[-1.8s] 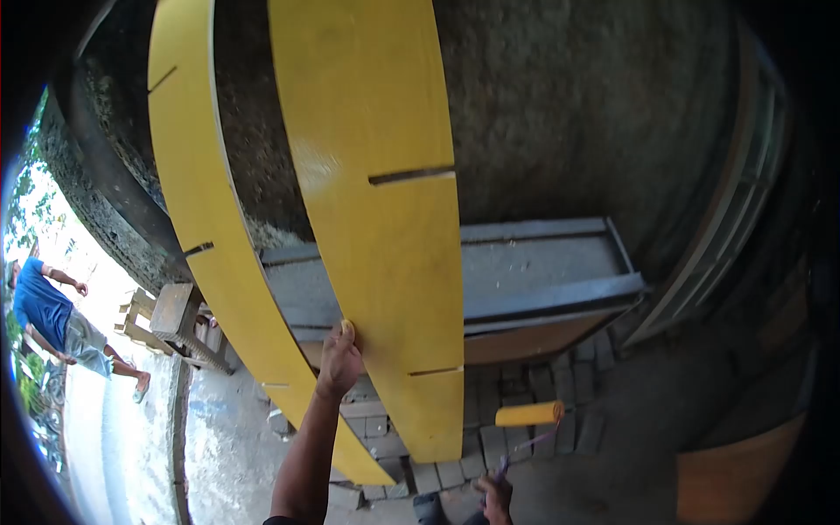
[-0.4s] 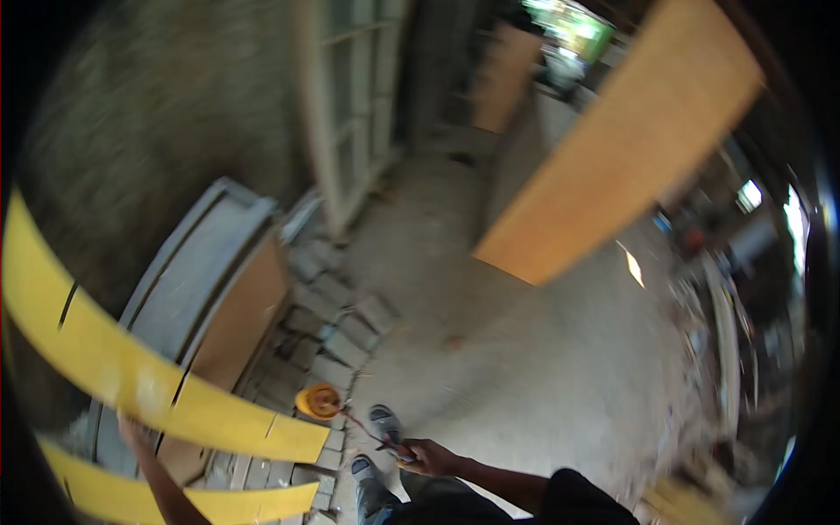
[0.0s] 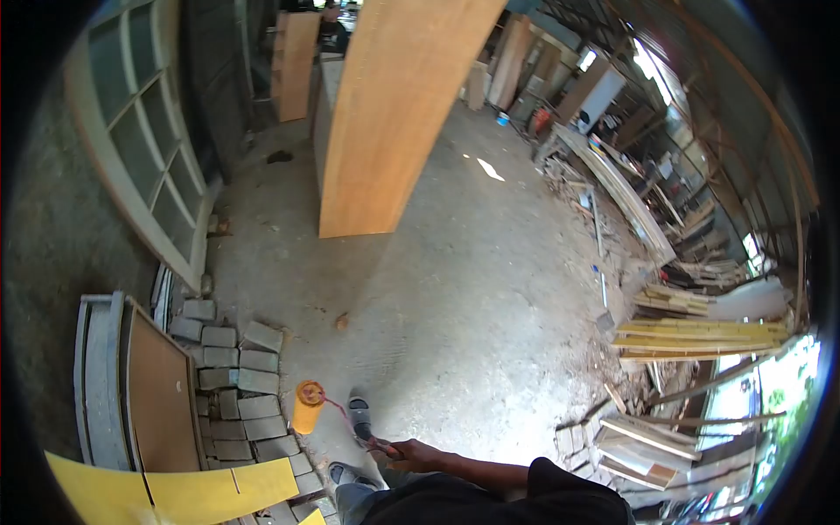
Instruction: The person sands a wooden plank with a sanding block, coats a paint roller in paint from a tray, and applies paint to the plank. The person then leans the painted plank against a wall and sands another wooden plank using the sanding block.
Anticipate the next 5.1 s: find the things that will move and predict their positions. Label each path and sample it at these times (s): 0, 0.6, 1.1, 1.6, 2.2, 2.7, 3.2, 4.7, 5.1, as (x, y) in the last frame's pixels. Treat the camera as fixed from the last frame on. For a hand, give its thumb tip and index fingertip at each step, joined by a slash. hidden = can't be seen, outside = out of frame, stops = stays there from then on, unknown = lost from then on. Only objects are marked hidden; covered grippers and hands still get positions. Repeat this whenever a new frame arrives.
paint roller: (307, 407) (472, 326) (578, 278) (603, 239) (614, 211) (610, 190) (609, 178) (597, 152) (596, 152)
left hand: (151, 504)/(151, 503) (412, 400)/(402, 400) (456, 341)/(448, 345) (529, 211)/(524, 212) (538, 220)/(530, 223) (556, 182)/(552, 181) (562, 183)/(559, 183) (597, 154)/(594, 150) (596, 154)/(595, 150)
right hand: (389, 466)/(390, 456) (520, 394)/(518, 393) (587, 313)/(588, 317) (600, 251)/(600, 255) (612, 215)/(612, 218) (608, 190)/(608, 192) (611, 180)/(612, 182) (602, 151)/(602, 152) (602, 155)/(603, 158)

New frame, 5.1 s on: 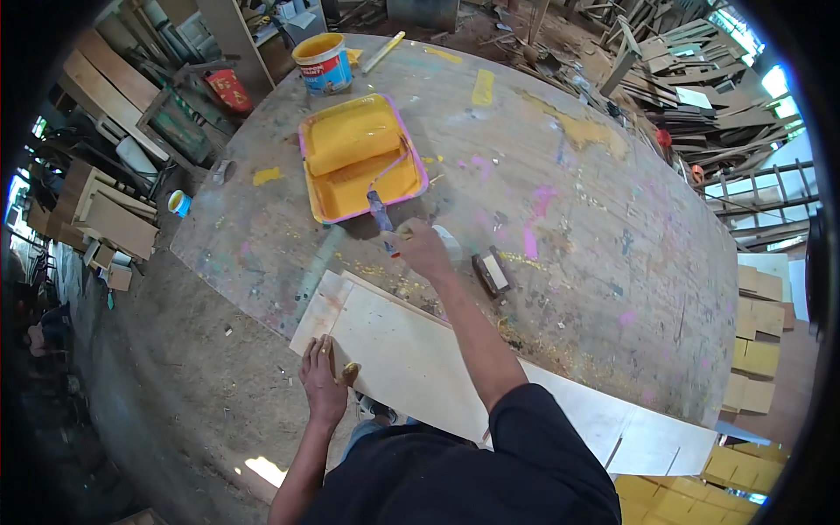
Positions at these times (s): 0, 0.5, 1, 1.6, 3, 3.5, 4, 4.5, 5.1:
sanding block: (492, 272) (497, 314) (465, 403) (584, 418) (649, 423) (664, 429) (605, 439) (594, 449) (677, 451)
left hand: (352, 369)/(327, 339) (355, 367)/(332, 334) (396, 357)/(385, 323) (392, 359)/(384, 324) (462, 388)/(466, 361) (468, 387)/(469, 361) (468, 387)/(469, 361) (607, 439)/(622, 418) (612, 428)/(626, 411)
right hand: (388, 236)/(405, 236) (488, 334)/(515, 313) (519, 422)/(519, 417) (559, 422)/(573, 415) (645, 429)/(654, 422) (656, 440)/(663, 436) (622, 457)/(632, 454) (607, 466)/(619, 456) (673, 465)/(682, 457)

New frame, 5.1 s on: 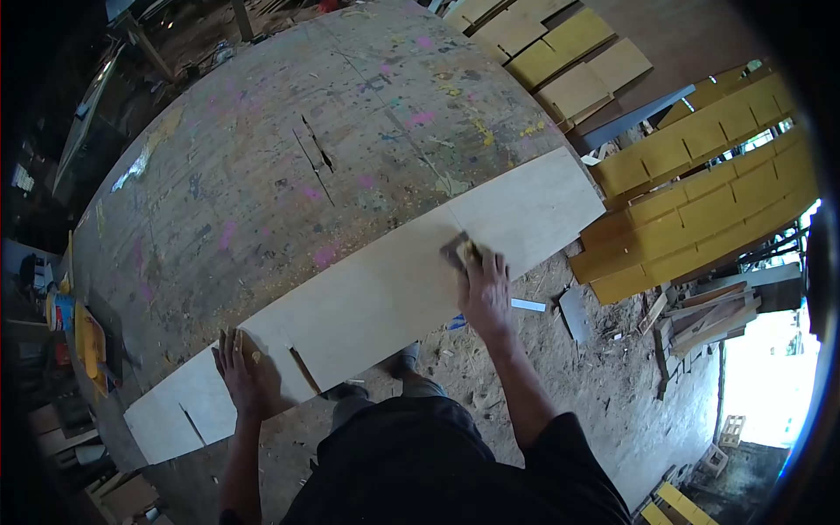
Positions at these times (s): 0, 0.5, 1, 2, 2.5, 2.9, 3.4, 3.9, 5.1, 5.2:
sanding block: (463, 253) (476, 278) (472, 237) (522, 183) (581, 166) (591, 198) (580, 193) (582, 207) (578, 148) (598, 181)
unpainted slotted wooden plank: (367, 304) (367, 304) (367, 304) (367, 304) (367, 304) (367, 304) (367, 304) (367, 304) (344, 319) (345, 319)
left hand: (254, 357)/(238, 334) (252, 356)/(240, 332) (251, 355)/(239, 332) (252, 352)/(235, 332) (296, 333)/(279, 309) (410, 283)/(396, 245) (414, 278)/(399, 242) (461, 240)/(445, 207) stops
right hand: (463, 281)/(470, 257) (474, 293)/(481, 268) (478, 266)/(480, 244) (525, 198)/(523, 183) (562, 179)/(562, 166) (574, 208)/(577, 194) (564, 211)/(564, 193) (584, 214)/(584, 199) (581, 164)/(584, 152) (594, 187)/(595, 173)

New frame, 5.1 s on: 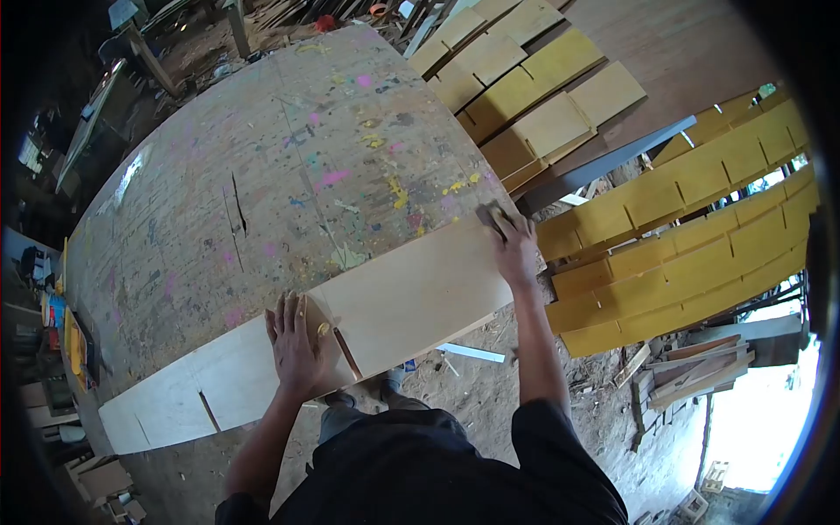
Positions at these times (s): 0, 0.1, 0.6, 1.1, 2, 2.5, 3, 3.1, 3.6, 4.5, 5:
sanding block: (495, 217) (515, 261) (468, 259) (475, 225) (212, 338) (176, 353) (205, 334) (266, 299) (189, 342) (131, 397) (108, 414)
unpainted slotted wooden plank: (276, 361) (274, 359) (259, 367) (231, 381) (172, 404) (169, 406) (164, 408) (163, 408) (144, 416) (129, 442) (130, 441)
left hand: (319, 329)/(301, 297) (319, 328)/(301, 297) (270, 344)/(241, 321) (220, 376)/(189, 365) (152, 408)/(135, 404) (150, 404)/(134, 400) (153, 408)/(135, 405) (153, 411)/(135, 406) (111, 404)/(103, 398) (116, 442)/(110, 446) (114, 444)/(110, 446)
right hand: (496, 238)/(502, 221) (507, 268)/(512, 250) (456, 294)/(461, 267) (465, 241)/(460, 221) (220, 354)/(206, 342) (180, 366)/(169, 355) (202, 352)/(196, 338) (253, 322)/(249, 307) (174, 358)/(176, 348) (126, 411)/(119, 402) (106, 421)/(100, 418)

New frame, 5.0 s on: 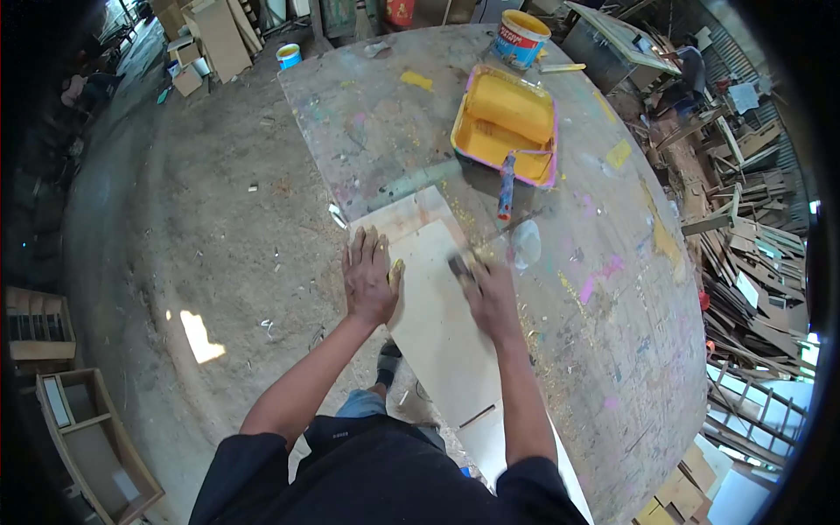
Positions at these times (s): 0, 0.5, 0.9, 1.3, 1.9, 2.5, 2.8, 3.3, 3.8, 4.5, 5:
paint roller: (509, 119) (509, 119) (509, 119) (509, 119) (509, 119) (509, 119) (509, 119) (547, 203) (571, 207) (598, 217) (601, 208)
sanding block: (466, 268) (447, 227) (566, 472) (521, 417) (527, 413) stops
pink paint tray with yellow paint: (507, 127) (507, 127) (507, 127) (507, 127) (509, 129) (508, 139) (530, 153) (539, 193) (569, 208) (597, 219) (597, 217)
unpainted slotted wooden plank: (488, 420) (496, 431) (521, 457) (505, 397) (572, 393) stops
left hand: (399, 265)/(383, 237) (399, 266)/(386, 236) (400, 266)/(385, 239) (388, 261)/(384, 240) (473, 70)/(465, 69) (481, 71)/(474, 73) (461, 102)/(458, 104) (487, 211)/(483, 219) (537, 260)/(535, 263) (558, 242)/(557, 250) (493, 227)/(493, 225)
right hand: (471, 288)/(473, 264) (451, 247)/(455, 226) (556, 481)/(568, 467) (508, 431)/(527, 425) (457, 196)/(471, 193) (483, 159)/(487, 159) (554, 208)/(554, 210) (617, 200)/(622, 190) (640, 240)/(646, 231) (566, 291)/(577, 300) (558, 264)/(573, 270)

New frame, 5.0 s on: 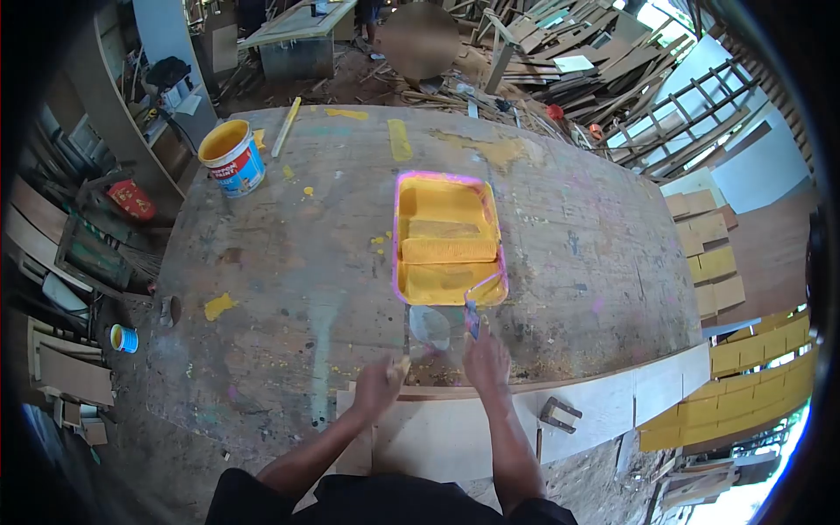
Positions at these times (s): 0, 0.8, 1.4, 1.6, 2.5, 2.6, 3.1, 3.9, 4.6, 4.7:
paint roller: (449, 251) (439, 201) (444, 210) (441, 202) (444, 268) (446, 262) (437, 297) (441, 235) (442, 273) (443, 240)
left hand: (403, 372)/(401, 367) (397, 424)/(398, 401) stops
right hand: (472, 340)/(484, 325) (460, 251)/(468, 247) (466, 265)/(470, 256) (458, 248)/(462, 243) (470, 339)/(478, 316) (467, 336)/(475, 316) (489, 366)/(491, 351) (471, 310)/(476, 289) (474, 341)/(478, 318) (468, 318)/(470, 296)

